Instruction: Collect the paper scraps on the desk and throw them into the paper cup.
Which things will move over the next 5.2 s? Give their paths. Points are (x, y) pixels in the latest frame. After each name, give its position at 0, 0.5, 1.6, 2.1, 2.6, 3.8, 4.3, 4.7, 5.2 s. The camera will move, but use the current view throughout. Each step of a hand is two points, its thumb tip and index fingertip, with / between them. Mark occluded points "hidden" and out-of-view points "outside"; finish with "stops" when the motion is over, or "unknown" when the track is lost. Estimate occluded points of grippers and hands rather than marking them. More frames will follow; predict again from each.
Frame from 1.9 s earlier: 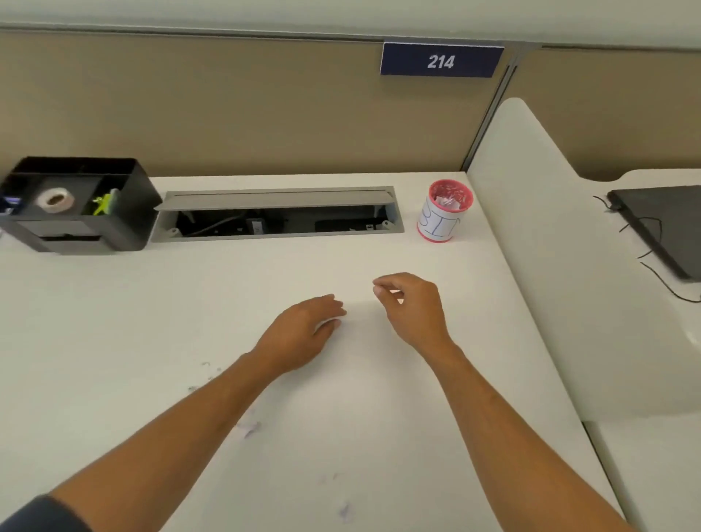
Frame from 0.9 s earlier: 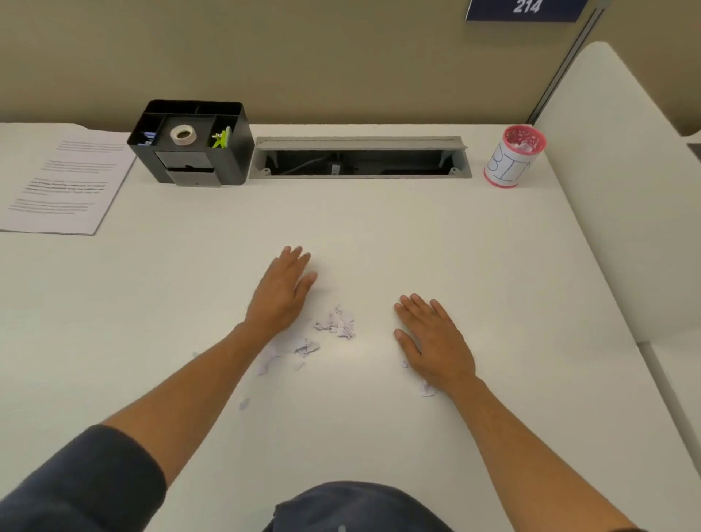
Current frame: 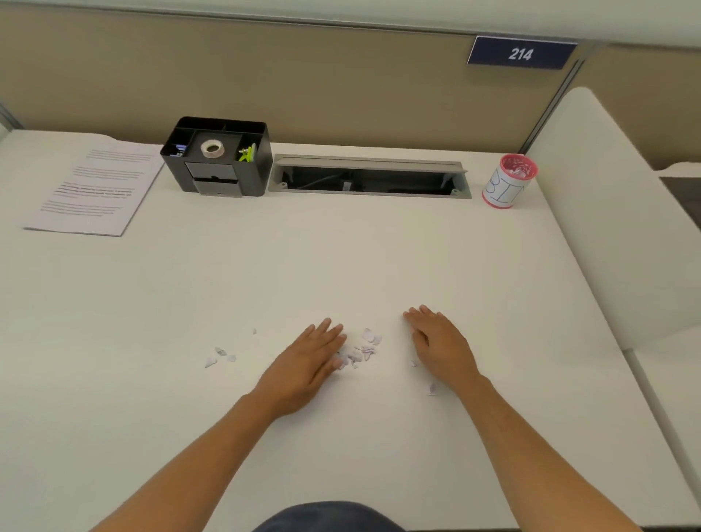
white paper scraps: (358, 350) (347, 357) (310, 374) (309, 375) (327, 376) (333, 373) hidden hidden hidden
left hand: (338, 357)/(344, 330) (240, 380)/(217, 350) (279, 395)/(279, 349) (281, 366)/(267, 319) (323, 408)/(316, 348) (330, 392)/(336, 370) (307, 382)/(318, 390) (308, 370)/(323, 372) (359, 373)/(377, 372)
right hand: (420, 328)/(407, 312) (378, 362)/(391, 334) (318, 390)/(327, 353) (323, 387)/(329, 357) (336, 378)/(333, 353) (366, 388)/(364, 373) (367, 381)/(361, 368) (360, 373)/(350, 368) (366, 350)/(352, 355)

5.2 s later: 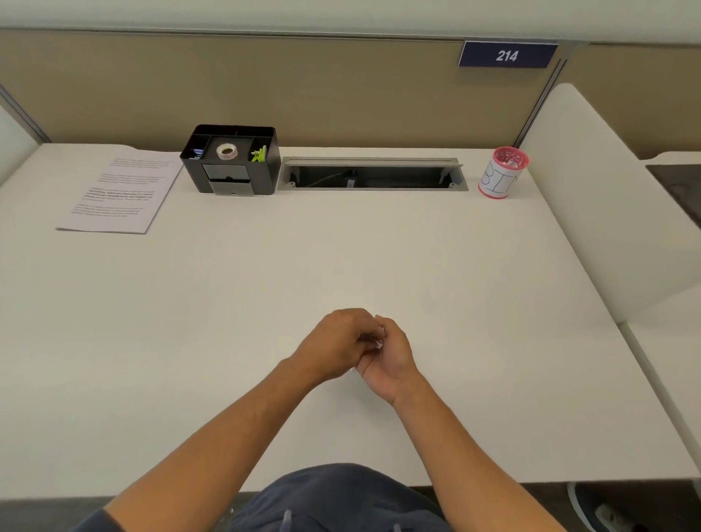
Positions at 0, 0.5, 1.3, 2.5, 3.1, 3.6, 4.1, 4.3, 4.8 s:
white paper scraps: hidden (381, 340) (398, 357) (392, 361) (391, 361) (381, 364) (376, 357) (377, 359) (389, 354)
left hand: (369, 340)/(385, 338) (352, 322)/(351, 294) (349, 360)/(346, 335) (319, 359)/(329, 361) (314, 370)/(325, 370) (345, 340)/(348, 337) (378, 364)/(383, 341) (354, 347)/(350, 324) (315, 374)/(306, 351)
right hand: (374, 322)/(362, 323) (381, 321)/(359, 318) (398, 339)/(377, 333) (390, 343)/(369, 339) (390, 343)/(369, 339) (380, 347)/(358, 345) (374, 341)/(363, 340) (377, 337)/(356, 337) (388, 335)/(367, 334)

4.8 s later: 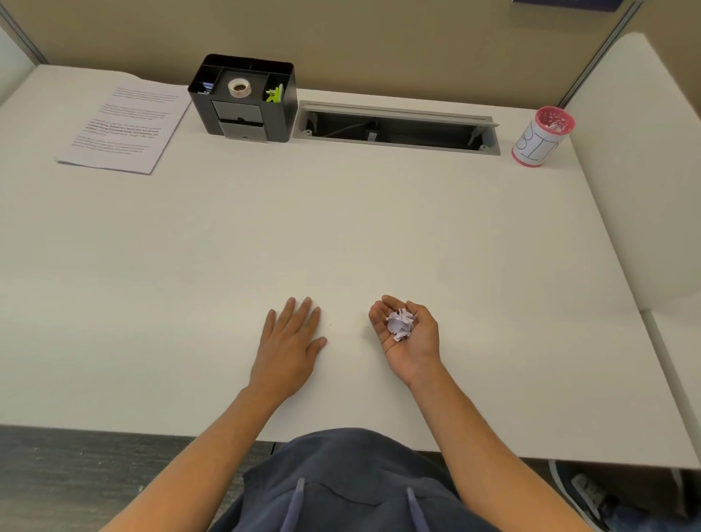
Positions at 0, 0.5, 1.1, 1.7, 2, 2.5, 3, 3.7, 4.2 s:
white paper scraps: (401, 322) (400, 323) (402, 329) (421, 325) (449, 317) (517, 268) (563, 184) (572, 101) (561, 120)
left hand: (323, 335)/(314, 311) (311, 341)/(321, 338) (348, 321)/(349, 324) (407, 310)/(424, 303) (430, 276)/(439, 265) (453, 223)/(449, 210) (471, 204)/(462, 191) stops
right hand: (401, 302)/(380, 300) (400, 303)/(379, 300) (404, 309)/(385, 304) (423, 304)/(413, 299) (456, 296)/(442, 289) (527, 251)/(515, 237) (577, 170)/(565, 156) (589, 87)/(582, 76) (597, 72)/(584, 66)

